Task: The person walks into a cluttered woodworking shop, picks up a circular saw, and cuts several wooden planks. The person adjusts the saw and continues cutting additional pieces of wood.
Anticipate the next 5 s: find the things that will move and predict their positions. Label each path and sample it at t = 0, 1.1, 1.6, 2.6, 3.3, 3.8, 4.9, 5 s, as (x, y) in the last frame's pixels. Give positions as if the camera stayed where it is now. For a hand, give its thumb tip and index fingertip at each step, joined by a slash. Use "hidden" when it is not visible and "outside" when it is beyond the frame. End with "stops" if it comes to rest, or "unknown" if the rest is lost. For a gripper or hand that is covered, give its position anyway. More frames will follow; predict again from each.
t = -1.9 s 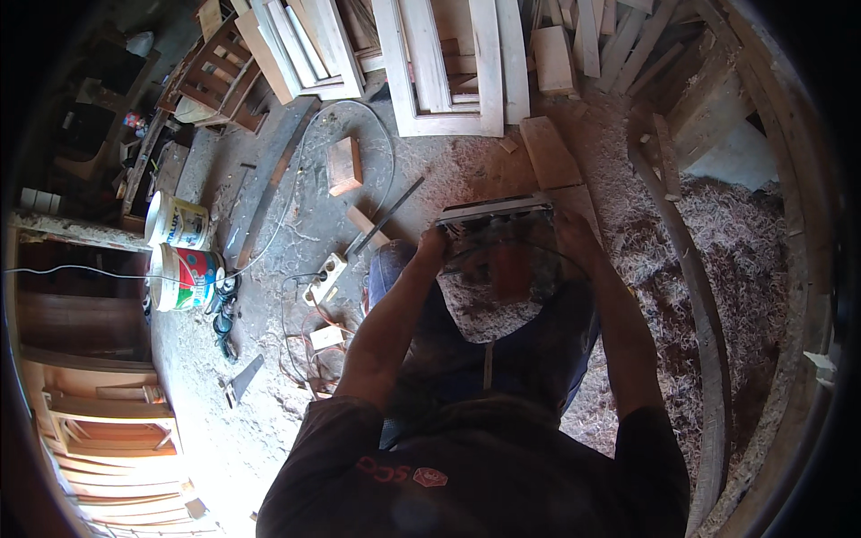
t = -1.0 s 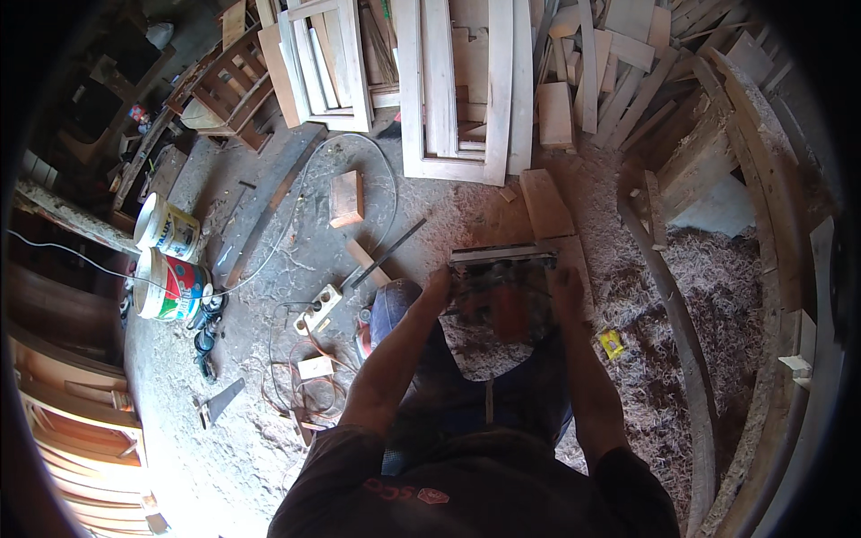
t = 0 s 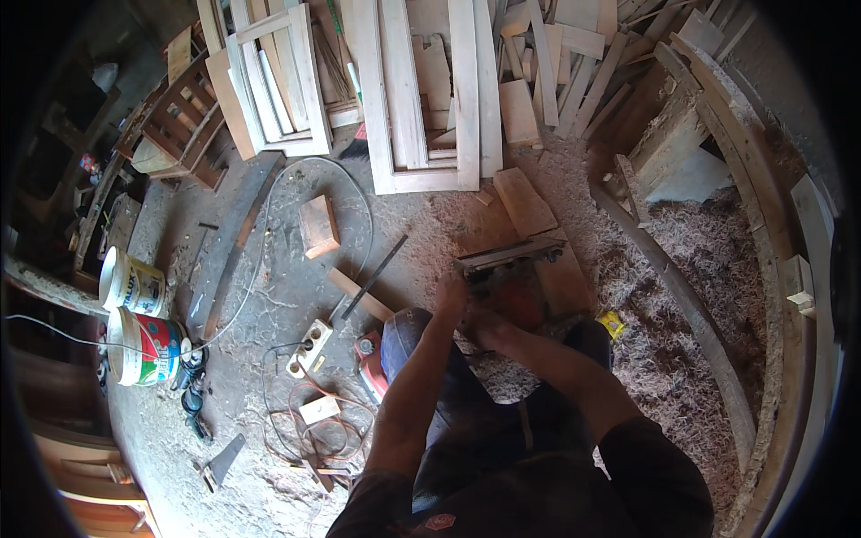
red and grey circular saw: (511, 285) (528, 282) (529, 267) (514, 242) hidden hidden hidden hidden
left hand: (456, 270)/(463, 281) (499, 278)/(497, 291) (504, 268)/(507, 272) (449, 389)/(434, 384) (452, 467)/(448, 444) (601, 448)/(593, 437) unknown
right hand: (460, 328)/(452, 327) (487, 294)/(475, 298) (503, 292)/(487, 299) (510, 293)/(496, 287) unknown

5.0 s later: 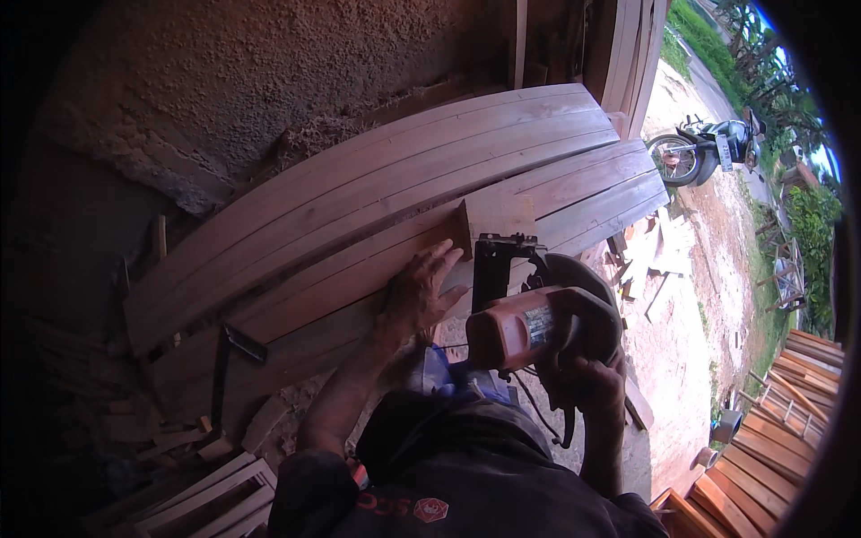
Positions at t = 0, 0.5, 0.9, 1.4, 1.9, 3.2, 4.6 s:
red and grey circular saw: (548, 320) (548, 281) (554, 280) (553, 277) (552, 278) (551, 282) (551, 267)
left hand: (462, 290)/(456, 252) (478, 252)/(484, 218) (484, 245)/(488, 221) stops
right hand: (584, 355)/(574, 353) (600, 301)/(577, 286) (640, 263)/(591, 269) (644, 253)/(580, 264) (652, 254)/(572, 271) (644, 266)/(586, 273) (646, 241)/(581, 260)

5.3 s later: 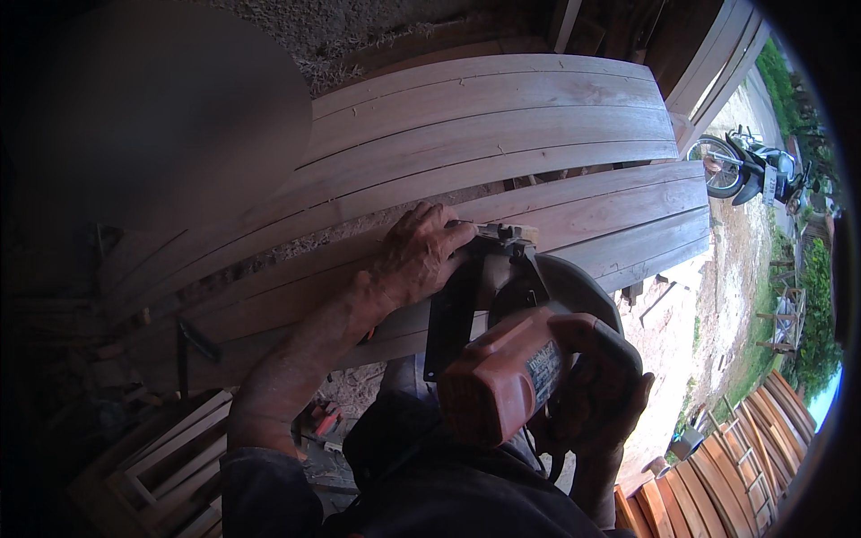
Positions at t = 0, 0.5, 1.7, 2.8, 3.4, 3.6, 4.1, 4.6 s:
red and grey circular saw: (534, 350) (523, 370) (617, 454) (615, 452) (645, 344) (654, 290) (625, 226) (590, 219)
short wooden block: (495, 235) (494, 248) (487, 227) (487, 219) (477, 291) (464, 297) stops
left hand: (461, 255)/(474, 229) (454, 276)/(465, 249) (457, 248)/(462, 176) (467, 232)/(465, 185) (483, 339)/(502, 257) (560, 319)/(572, 256) (544, 243)/(555, 216) (500, 232)/(504, 208)
right hand: (660, 373)/(583, 340) (642, 395)/(562, 362) (630, 509)/(620, 458) (627, 502)/(619, 449) (606, 381)/(633, 356) (608, 341)/(637, 308) (579, 298)/(592, 261) (534, 313)/(547, 286)

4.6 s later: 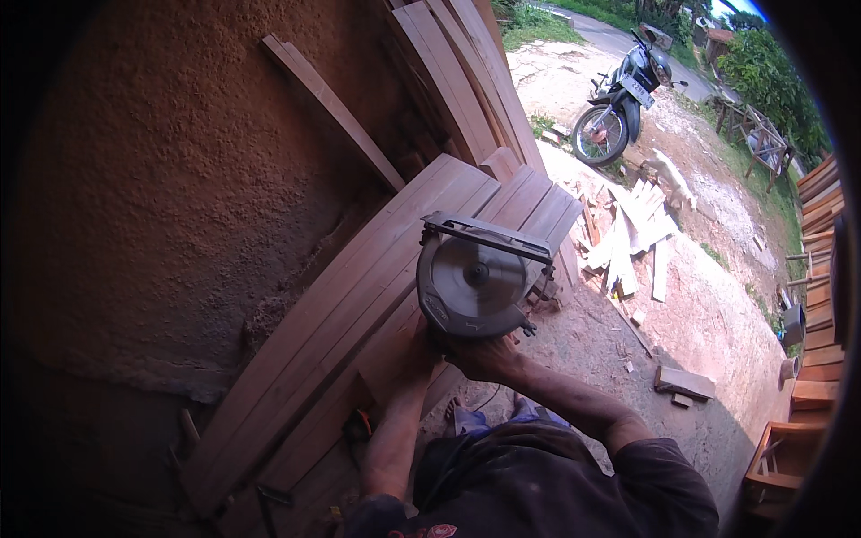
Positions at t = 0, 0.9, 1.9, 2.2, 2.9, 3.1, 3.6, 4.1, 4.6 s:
red and grey circular saw: (476, 280) (466, 286) stops
left hand: (448, 334)/(441, 318) (404, 300)/(404, 298) (400, 301)/(397, 297) (395, 303)/(394, 301) (399, 303)/(393, 302) (398, 304)/(395, 301) (396, 306)/(410, 316) stops
right hand: (451, 360)/(439, 338) (459, 370)/(456, 357) (508, 348)/(520, 343) (513, 335)/(507, 360) (509, 341)/(504, 356) (512, 345)/(512, 357) (513, 350)/(528, 353) (528, 348)/(530, 339) (520, 334)/(519, 339)

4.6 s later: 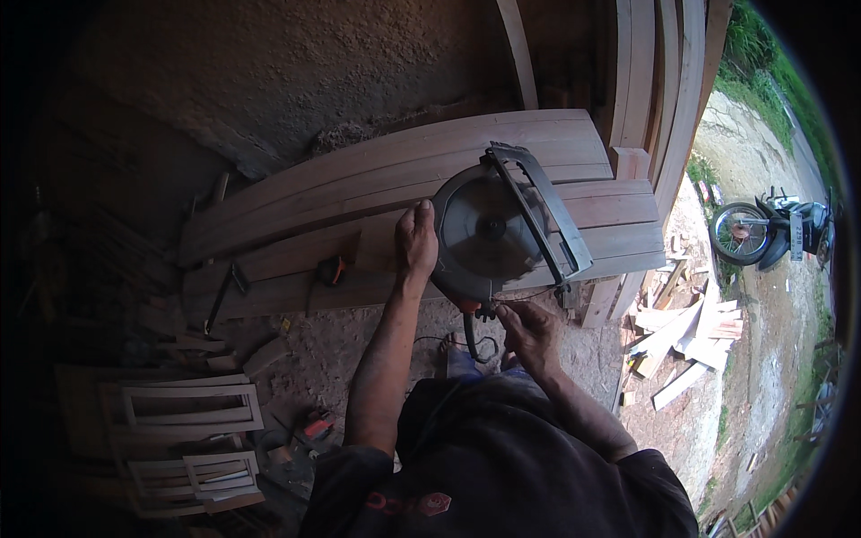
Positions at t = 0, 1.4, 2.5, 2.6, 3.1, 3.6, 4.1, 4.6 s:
right hand: (500, 310)/(499, 313) (520, 326)/(524, 328) (519, 335)/(505, 318) (520, 331)/(506, 316) (517, 325)/(500, 310) (511, 318)/(497, 304) stops

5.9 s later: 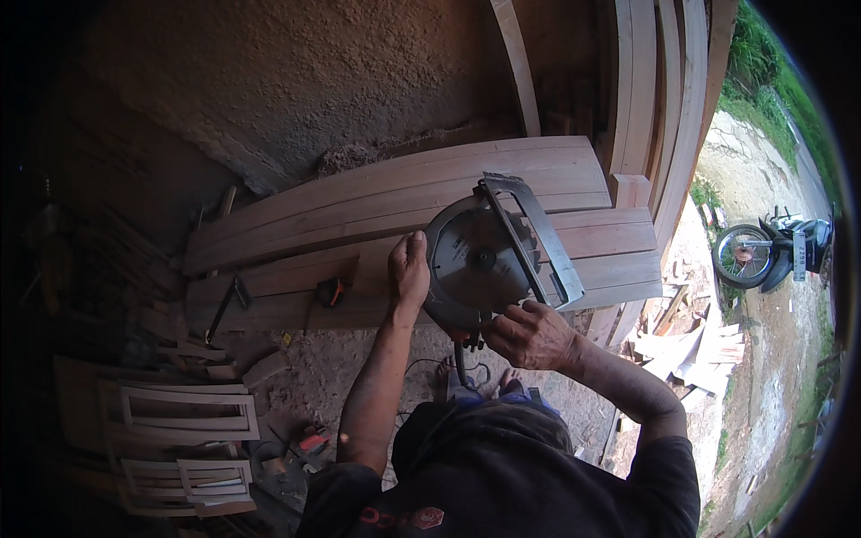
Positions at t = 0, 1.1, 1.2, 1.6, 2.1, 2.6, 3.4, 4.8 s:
left hand: (415, 231)/(426, 248) (414, 237)/(427, 251) (414, 237)/(427, 252) (414, 233)/(427, 246) (416, 229)/(428, 242) (414, 231)/(427, 245) (415, 230)/(430, 242) (438, 328)/(422, 306)

